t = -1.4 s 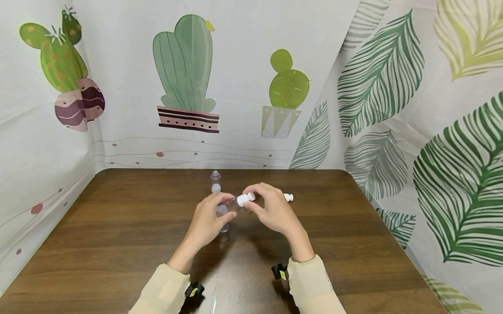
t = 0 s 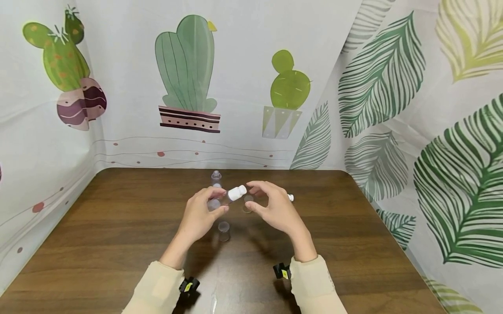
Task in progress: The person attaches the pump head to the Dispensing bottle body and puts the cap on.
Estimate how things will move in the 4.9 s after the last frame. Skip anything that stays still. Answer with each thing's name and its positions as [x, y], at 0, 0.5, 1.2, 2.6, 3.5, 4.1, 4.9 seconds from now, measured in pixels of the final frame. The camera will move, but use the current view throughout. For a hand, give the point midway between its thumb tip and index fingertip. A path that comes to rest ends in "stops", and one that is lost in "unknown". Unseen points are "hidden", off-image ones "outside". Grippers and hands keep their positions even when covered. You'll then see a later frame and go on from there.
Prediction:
clear plastic bottle body: [220, 200] [211, 196] [204, 193] [197, 191] [199, 191] [198, 191] [202, 193]
white pump head: [237, 193] [227, 187] [220, 183] [211, 180] [213, 181] [213, 180] [217, 183]
clear plastic cap: [224, 231] [224, 231] [224, 231] [224, 231] [224, 232] [226, 229] [237, 212]
left hand: [228, 202] [219, 196] [211, 193] [204, 190] [204, 191] [204, 190] [208, 192]
right hand: [248, 196] [246, 198] [240, 203] [224, 223] [222, 231] [225, 227] [236, 211]

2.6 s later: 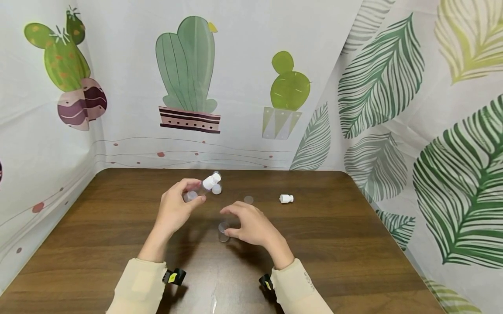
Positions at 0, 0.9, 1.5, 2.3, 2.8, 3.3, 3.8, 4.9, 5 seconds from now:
clear plastic bottle body: [197, 191] [199, 191] [198, 191] [202, 193] [206, 195] [209, 197] [213, 199] [218, 202] [219, 202]
white pump head: [211, 181] [213, 181] [213, 181] [217, 183] [221, 185] [225, 187] [229, 190] [235, 194] [235, 194]
clear plastic cap: [224, 232] [224, 232] [226, 230] [237, 213] [244, 203] [247, 192] [251, 187] stops
left hand: [204, 191] [205, 191] [204, 191] [208, 193] [213, 195] [216, 196] [220, 199] [226, 203] [226, 203]
right hand: [224, 223] [222, 231] [225, 228] [236, 211] [243, 202] [251, 191] [255, 184] stops

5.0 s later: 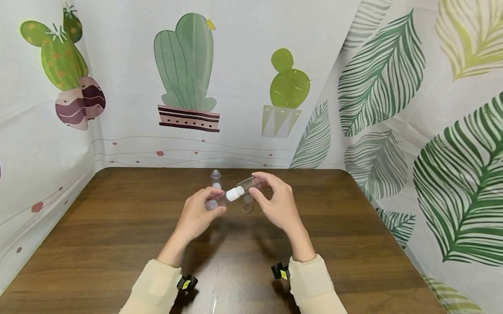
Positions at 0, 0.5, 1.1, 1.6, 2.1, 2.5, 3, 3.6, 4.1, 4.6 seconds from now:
clear plastic cap: [248, 186] [245, 187] [241, 190] [239, 192] stops
right hand: [252, 183] [250, 185] [247, 187] [245, 189] [244, 189] [243, 190] [243, 191] [242, 193] stops

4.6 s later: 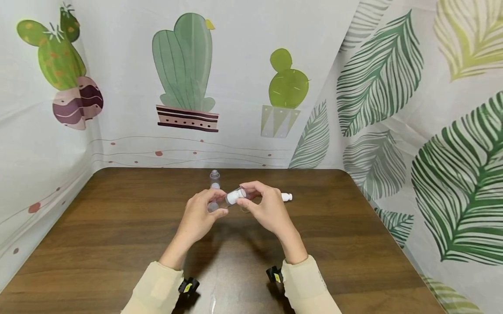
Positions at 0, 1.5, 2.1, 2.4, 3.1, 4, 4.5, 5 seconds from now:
clear plastic bottle body: [219, 203] [215, 198] [206, 189] [201, 183] [194, 181] [190, 187] stops
white pump head: [236, 196] [228, 186] [212, 175] [204, 168] [194, 165] [187, 173] stops
clear plastic cap: [237, 195] [229, 184] [213, 173] [205, 166] [194, 163] [187, 171] stops
left hand: [228, 206] [222, 197] [211, 186] [205, 180] [195, 176] [190, 183] stops
right hand: [240, 195] [247, 189] stops

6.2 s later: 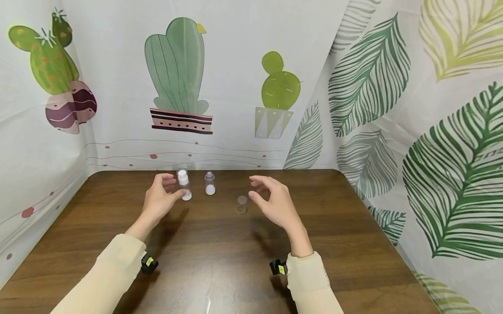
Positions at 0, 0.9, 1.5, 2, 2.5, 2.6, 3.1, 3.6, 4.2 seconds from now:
left hand: [179, 184] [198, 190] [210, 185] [210, 183] [211, 183] [211, 183] [213, 185] [214, 185] [215, 190]
right hand: [252, 187] [260, 183] [263, 182] [265, 183] [266, 182] [266, 182] [268, 182] [275, 181] [282, 179]

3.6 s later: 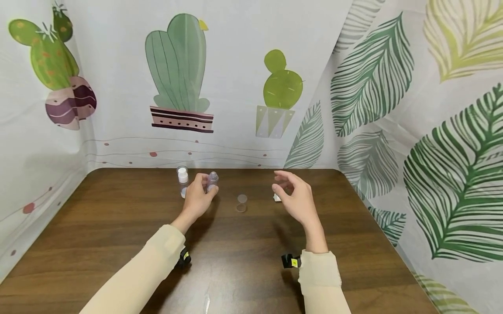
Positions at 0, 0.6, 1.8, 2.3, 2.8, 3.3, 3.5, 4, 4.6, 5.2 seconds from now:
clear plastic bottle body: [212, 182] [213, 187] [216, 200] [217, 203] [219, 206] [217, 206] [218, 205] [219, 205] [221, 205] [225, 204]
white pump head: [277, 197] [277, 197] [277, 197] [281, 197] [281, 196] [282, 195] [282, 194] [282, 191] [272, 186] [261, 186]
left hand: [214, 183] [215, 188] [219, 202] [220, 207] [221, 210] [220, 210] [220, 209] [222, 209] [224, 207] [228, 206]
right hand: [276, 180] [283, 178] [281, 188] [280, 194] [280, 198] [281, 197] [280, 196] [280, 193] [268, 187] [256, 188]

